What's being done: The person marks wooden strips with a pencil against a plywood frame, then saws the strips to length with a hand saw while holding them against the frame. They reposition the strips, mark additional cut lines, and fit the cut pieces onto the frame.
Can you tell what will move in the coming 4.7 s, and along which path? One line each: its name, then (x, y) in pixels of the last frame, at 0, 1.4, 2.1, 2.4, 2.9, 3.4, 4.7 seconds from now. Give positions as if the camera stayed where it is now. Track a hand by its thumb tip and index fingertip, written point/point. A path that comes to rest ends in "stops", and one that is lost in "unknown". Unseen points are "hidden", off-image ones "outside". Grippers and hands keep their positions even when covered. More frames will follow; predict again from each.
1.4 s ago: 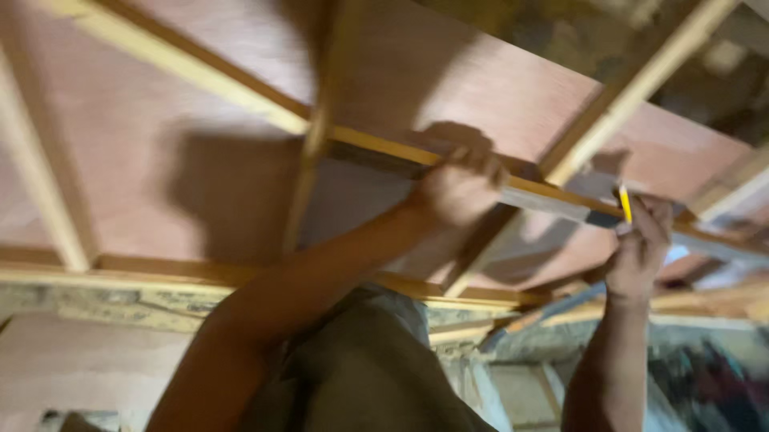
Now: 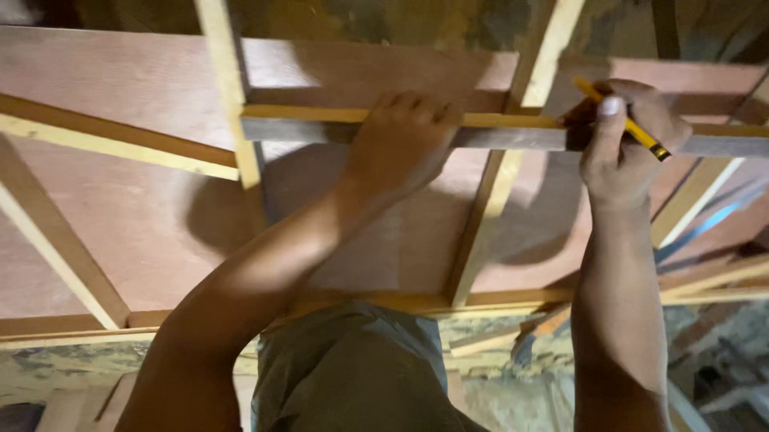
long wooden strip: (529, 132) (563, 77) (540, 81) (528, 72) (515, 72) (534, 77) (566, 83)
yellow pencil: (625, 121) outside outside outside outside outside outside
left hand: (441, 132)/(446, 115) (450, 84)/(459, 53) (445, 86)/(461, 55) (461, 86)/(467, 51) (460, 84)/(466, 55) (450, 79)/(466, 52) (451, 111)/(473, 55)
right hand: (611, 99)/(593, 100) (583, 44)/(582, 35) (583, 45)/(587, 33) (594, 38)/(592, 39) (599, 45)/(600, 36) (583, 44)/(589, 34) (603, 34)/(598, 32)

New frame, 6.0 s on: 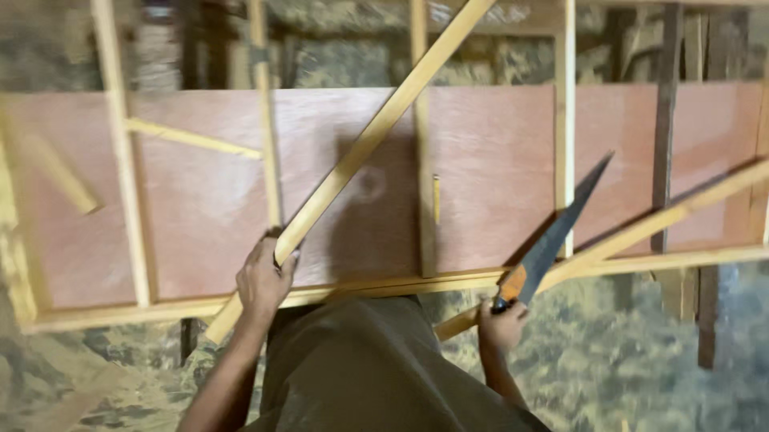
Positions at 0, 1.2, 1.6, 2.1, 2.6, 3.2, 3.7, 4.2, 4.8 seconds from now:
long wooden strip: (367, 144) (26, 252) (28, 181) outside (33, 172) (22, 169) (20, 194) (37, 193) (38, 187)
hand saw with orange handle: (547, 244) (258, 229) (235, 252) (188, 407) outside outside outside outside outside
left hand: (295, 252)/(278, 238) (87, 357)/(70, 360) (87, 289)/(57, 284) (11, 261)/(45, 242) (44, 240)/(66, 232) (42, 228)/(63, 218) (56, 271)/(80, 259) (65, 275)/(88, 264) (60, 286)/(81, 278)
right hand: (486, 298)/(513, 301) (258, 286)/(273, 286) (221, 295)/(236, 302) (168, 415)/(167, 429) outside outside outside outside outside

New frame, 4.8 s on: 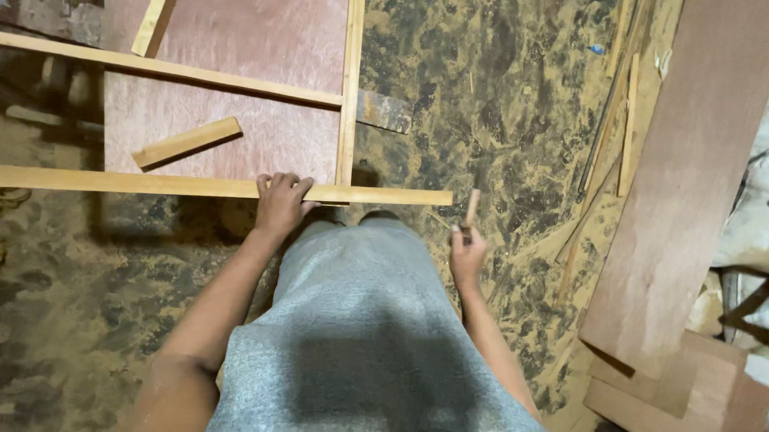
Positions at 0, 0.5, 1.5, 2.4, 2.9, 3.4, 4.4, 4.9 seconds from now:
long wooden strip: (204, 186) (233, 175) (237, 183) (255, 185) stops
hand saw with orange handle: (477, 180) (374, 202) (370, 233) (359, 245) (357, 282) (358, 285) (359, 251) (362, 232)
left hand: (316, 206)/(310, 184) (339, 200)/(328, 176) (354, 189)/(333, 182) (354, 189)/(334, 182) (355, 190)/(334, 184) (354, 193)/(335, 190) stops
right hand: (454, 230)/(452, 239) (382, 264)/(369, 280) (377, 296)/(359, 310) (368, 296)/(349, 314) (359, 352)/(343, 357) (359, 359)/(343, 371) (351, 321)/(355, 323) (359, 303)/(360, 301)

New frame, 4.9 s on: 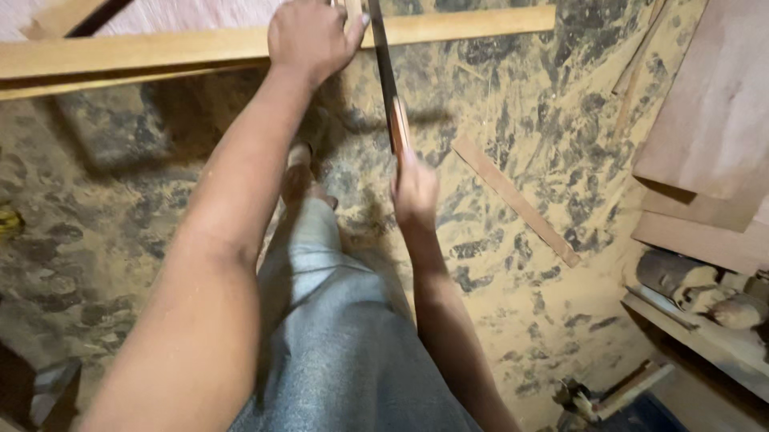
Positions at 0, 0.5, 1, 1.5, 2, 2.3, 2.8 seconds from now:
long wooden strip: (222, 44) (221, 47) (220, 46) (223, 46) (221, 49) (229, 17) (191, 38)
hand saw with orange handle: (388, 79) (383, 47) (387, 70) (390, 77) (393, 85) (382, 80) (371, 11)
left hand: (366, 21)/(335, 28) (365, 18)/(336, 27) (363, 14)/(336, 23) (364, 12)/(334, 22) (366, 15)/(335, 24) (369, 34)/(338, 35) outside/(329, 13)
right hand: (404, 173)/(405, 171) (404, 140)/(400, 152) (410, 159)/(397, 185) (407, 164)/(408, 162) (410, 178)/(410, 177) (398, 157)/(378, 185) (368, 131)/(384, 150)

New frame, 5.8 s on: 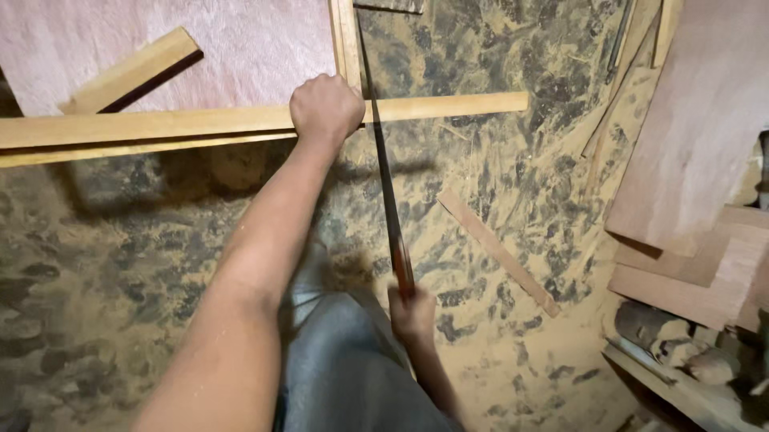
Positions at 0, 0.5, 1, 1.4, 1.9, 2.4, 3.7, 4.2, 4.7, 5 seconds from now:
hand saw with orange handle: (387, 186) (384, 180) (381, 159) (375, 105) (375, 99) (377, 116) (386, 188) (378, 159) stops
right hand: (393, 287)/(398, 281) (387, 280)/(393, 268) (384, 256)/(391, 235) (377, 192)/(381, 203) (378, 192)/(381, 201) (379, 199)/(384, 208) (388, 267)/(391, 270) (378, 241)/(385, 251) (377, 237)/(384, 248) (375, 242)/(378, 253)

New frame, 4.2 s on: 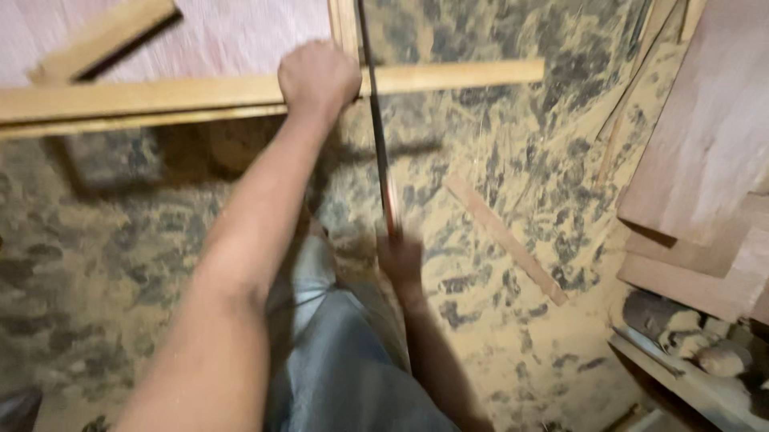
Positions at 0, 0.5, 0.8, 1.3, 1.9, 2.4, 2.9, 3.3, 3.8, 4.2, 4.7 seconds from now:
long wooden strip: (222, 92) (221, 92) (220, 94) (218, 91) (185, 91) (142, 79) stops
hand saw with orange handle: (380, 138) (381, 137) (380, 140) (378, 156) (414, 229) (392, 228) (363, 206) (364, 204) (394, 210) (452, 201) (453, 135)
short wooden piece: hidden hidden hidden hidden hidden (346, 137) (303, 134) (301, 119) (397, 174) (347, 140) outside
left hand: (341, 58)/(330, 69) (345, 55)/(333, 66) (344, 59)/(332, 71) (344, 57)/(330, 64) (338, 59)/(325, 67) (320, 112)/(318, 104) (303, 146)/(296, 129) (306, 127)/(304, 116) (386, 185)/(389, 148) (361, 147)/(355, 123) outside
right hand: (380, 226)/(387, 236) (378, 221)/(386, 233) (376, 226)/(380, 238) (376, 233)/(383, 249) (401, 303)/(402, 312) (363, 268)/(364, 277) (336, 252)/(334, 255) (344, 249)/(342, 259) (372, 226)/(373, 234) (426, 216)/(427, 228) (431, 163)/(427, 171)

